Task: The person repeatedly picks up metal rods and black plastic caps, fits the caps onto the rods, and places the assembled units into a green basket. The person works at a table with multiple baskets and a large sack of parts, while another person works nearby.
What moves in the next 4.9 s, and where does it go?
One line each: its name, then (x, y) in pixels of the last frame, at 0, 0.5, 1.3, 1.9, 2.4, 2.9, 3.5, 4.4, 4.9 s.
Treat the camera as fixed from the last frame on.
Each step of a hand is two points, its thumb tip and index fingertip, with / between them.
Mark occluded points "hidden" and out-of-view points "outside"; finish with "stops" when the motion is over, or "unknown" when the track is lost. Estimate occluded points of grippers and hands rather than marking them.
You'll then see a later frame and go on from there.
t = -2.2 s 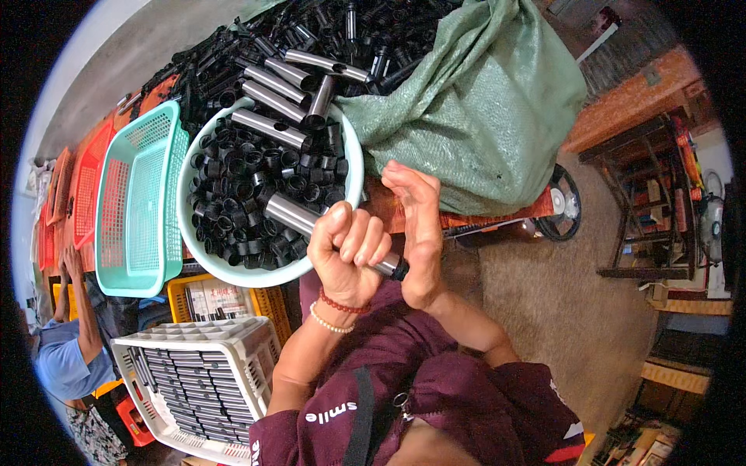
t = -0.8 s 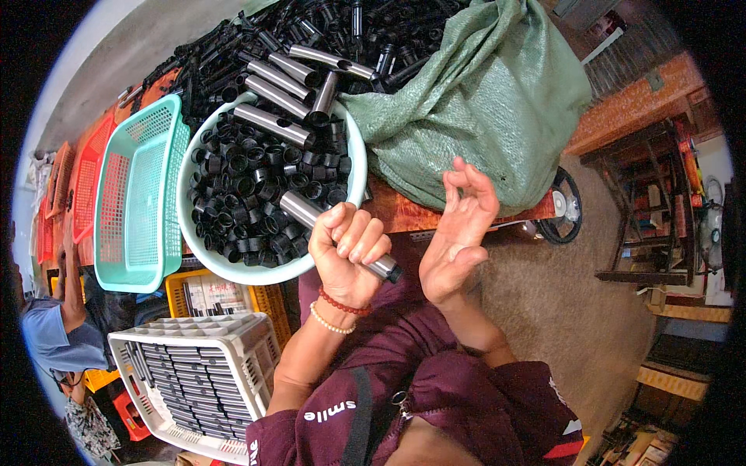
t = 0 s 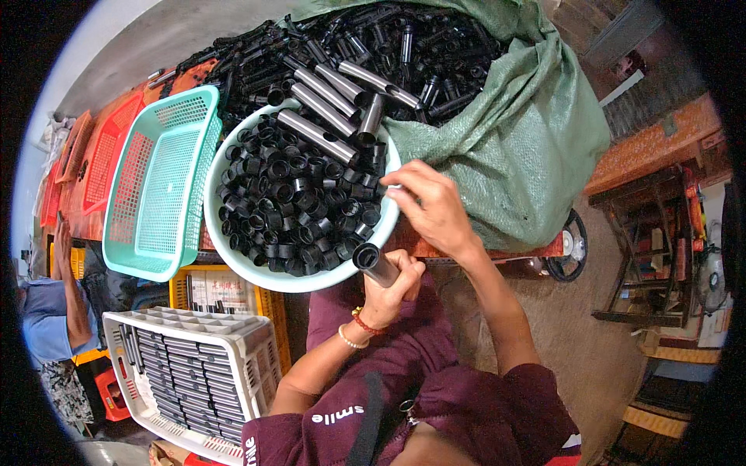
silver metal tube: (378, 267) (383, 278) (428, 233) (426, 233) (430, 240) hidden hidden hidden (138, 202)
black plastic ring cap: hidden (365, 166) (443, 227) (442, 229) (446, 237) hidden hidden hidden (153, 174)
left hand: (419, 262)/(402, 283) (421, 270)/(405, 286) (444, 227)/(441, 230) (448, 233)/(441, 222) (450, 243)/(448, 232) (441, 235)/(439, 225) (440, 229)/(437, 220) (448, 238)/(446, 229) (169, 209)/(157, 184)
right hand: (394, 191)/(393, 182) (380, 179)/(373, 163) (449, 219)/(438, 216) (447, 243)/(440, 215) (443, 247)/(432, 220) (389, 234)/(414, 234) (396, 268)/(412, 259) (409, 209)/(416, 225) (491, 216)/(456, 229)

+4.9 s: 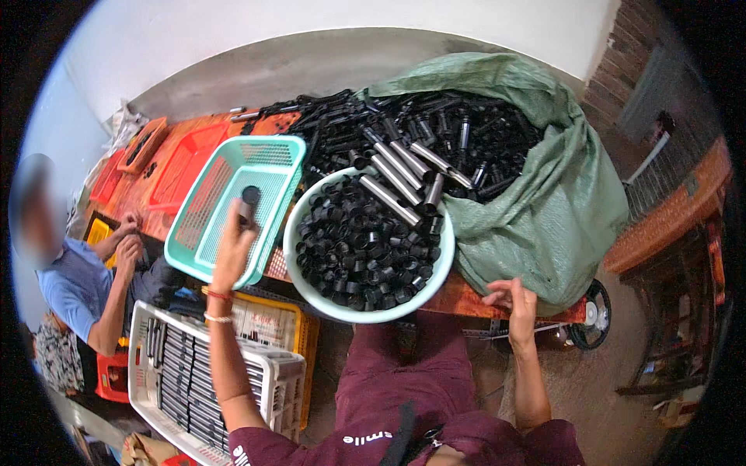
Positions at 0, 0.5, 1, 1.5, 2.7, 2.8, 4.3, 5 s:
silver metal tube: (247, 210) (226, 246) (223, 239) (223, 239) hidden hidden hidden hidden
silver metal tube: (360, 160) (360, 160) (360, 162) (360, 164) (373, 242) (373, 244) (365, 247) (402, 265)
black plastic ring cap: (251, 195) (239, 246) (237, 260) (237, 260) hidden hidden hidden hidden
left hand: (252, 229)/(243, 205) (209, 237)/(217, 227) (312, 201)/(315, 189) (322, 230)/(324, 219) (365, 232)/(375, 234) (363, 232)/(374, 234) (364, 251)/(370, 230) (428, 275)/(415, 250)
right hand: (520, 278)/(491, 289) (512, 288)/(487, 299) (359, 172)/(364, 158) (394, 166)/(391, 158) (449, 254)/(417, 268) (448, 256)/(416, 269) (438, 268)/(413, 271) (438, 249)/(419, 249)

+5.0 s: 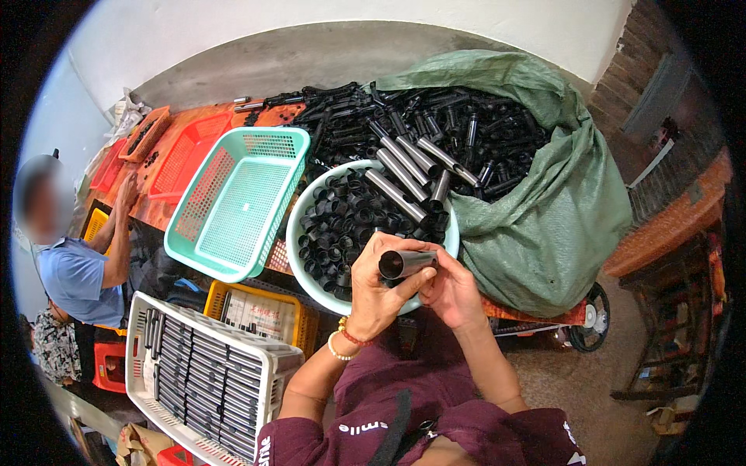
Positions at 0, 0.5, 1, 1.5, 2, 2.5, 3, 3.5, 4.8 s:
silver metal tube: (407, 263) (395, 258) (322, 264) (329, 274) (354, 266) (397, 268) (434, 272) (455, 270) (460, 288)
long black plastic insert: (471, 132) (471, 132) (471, 132) (473, 126) (502, 140) (480, 286) (489, 301) (474, 329) (467, 347)
left hand: (433, 274)/(421, 248) (395, 266)/(421, 253) (330, 265)/(332, 255) (333, 272)/(338, 268) (368, 264)/(371, 259) (425, 263)/(431, 263) (453, 260)/(462, 269) (453, 244)/(462, 269) (472, 273)/(468, 295)
right hand: (443, 248)/(424, 247) (408, 227)/(411, 224) (527, 168)/(520, 165) (458, 144)/(475, 140) (496, 141)/(493, 131) (467, 309)/(468, 277) (485, 315)/(487, 298) (476, 341)/(465, 340) (465, 340)/(460, 353)

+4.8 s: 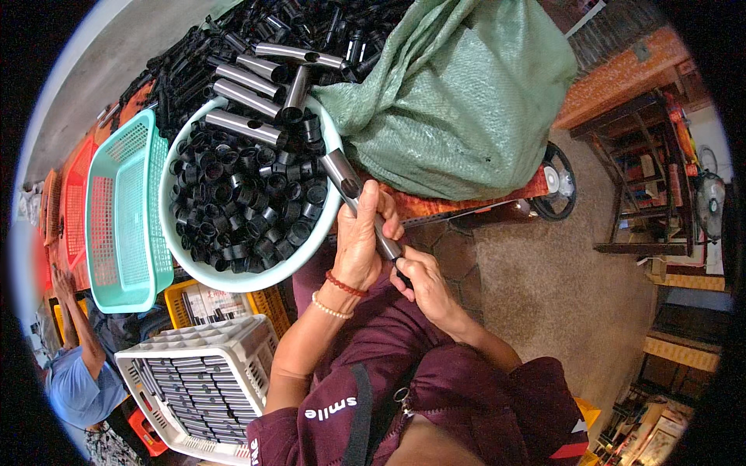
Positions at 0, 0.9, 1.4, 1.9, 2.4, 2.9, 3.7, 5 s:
silver metal tube: (361, 205) (306, 205) (288, 215) (255, 216) (320, 220) (307, 219) (187, 288) (393, 191)
long black plastic insert: (402, 273) (392, 256) (369, 245) (369, 237) (392, 255) (373, 250) (247, 287) hidden
black plastic ring cap: hidden hidden hidden hidden hidden hidden (320, 173) (412, 174)
left hand: (369, 182)/(378, 209) (281, 170)/(312, 195) (280, 176)/(286, 218) (233, 175)/(243, 219) (312, 180)/(314, 222) (299, 183)/(300, 224) (173, 264)/(189, 291) (411, 187)/(404, 187)
right hand: (399, 261)/(400, 278) (383, 266)/(402, 256) (382, 257)/(396, 248) (453, 260)/(422, 165) (438, 245)/(386, 145) (470, 198)/(415, 152) (324, 182)/(322, 170) (413, 194)/(403, 163)

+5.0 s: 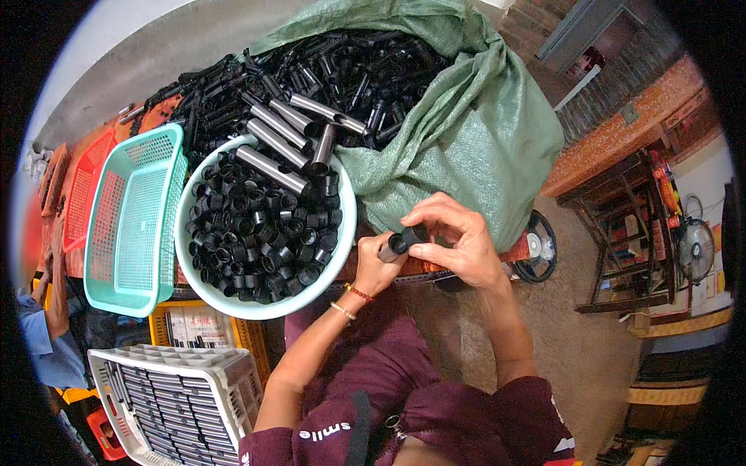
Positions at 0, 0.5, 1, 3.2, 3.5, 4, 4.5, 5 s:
silver metal tube: (392, 248) (385, 251) (385, 254) hidden (359, 307) (126, 247) (110, 285) (110, 285)
black plastic ring cap: (416, 234) (374, 250) (372, 252) hidden (359, 309) (136, 233) (133, 243) (126, 275)
left hand: (408, 246)/(402, 245) (407, 250)/(404, 242) (415, 254)/(405, 248) (419, 259)/(412, 253) (387, 302)/(376, 292) (121, 262)/(121, 245) (195, 202)/(195, 186) (254, 242)/(256, 233)
right hand: (415, 251)/(410, 225) (404, 255)/(395, 234) (403, 260)/(403, 236) (375, 249)/(369, 236) (431, 207)/(396, 212) (451, 246)/(423, 247) (379, 243)/(372, 238) (294, 193)/(308, 179)

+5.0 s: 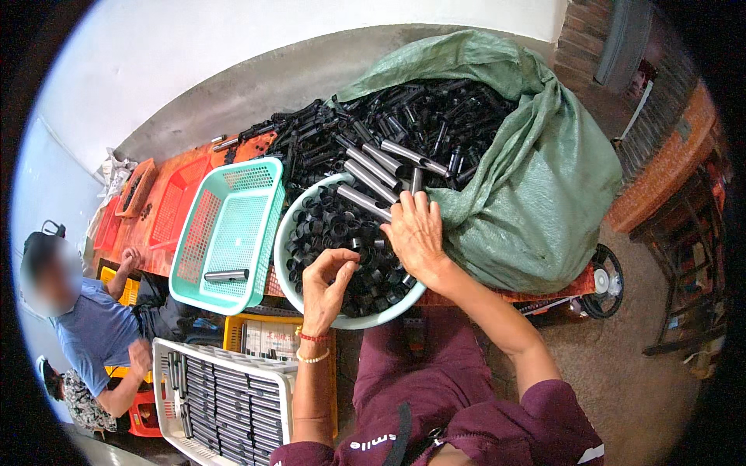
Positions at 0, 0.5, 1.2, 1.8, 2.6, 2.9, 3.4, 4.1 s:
silver metal tube: (366, 204) (386, 322) (353, 315) (358, 285) (381, 264) (388, 266) (405, 275) (410, 275)
long black plastic insert: hidden hidden hidden (445, 216) (446, 303) (433, 318) (440, 338) (445, 331)
left hand: (351, 262)/(353, 255) (379, 306)/(411, 309) (341, 299)/(366, 309) (354, 267)/(372, 269) (378, 243)/(397, 251) (377, 244)/(398, 251) (405, 257)/(418, 276) (420, 258)/(426, 278)
right hand: (387, 225)/(399, 213) (425, 307)/(410, 282) (461, 150)/(463, 151) (470, 238)/(474, 220) (452, 312)/(440, 311) (440, 325)/(429, 326) (435, 322)/(430, 331) (444, 321)/(444, 338)

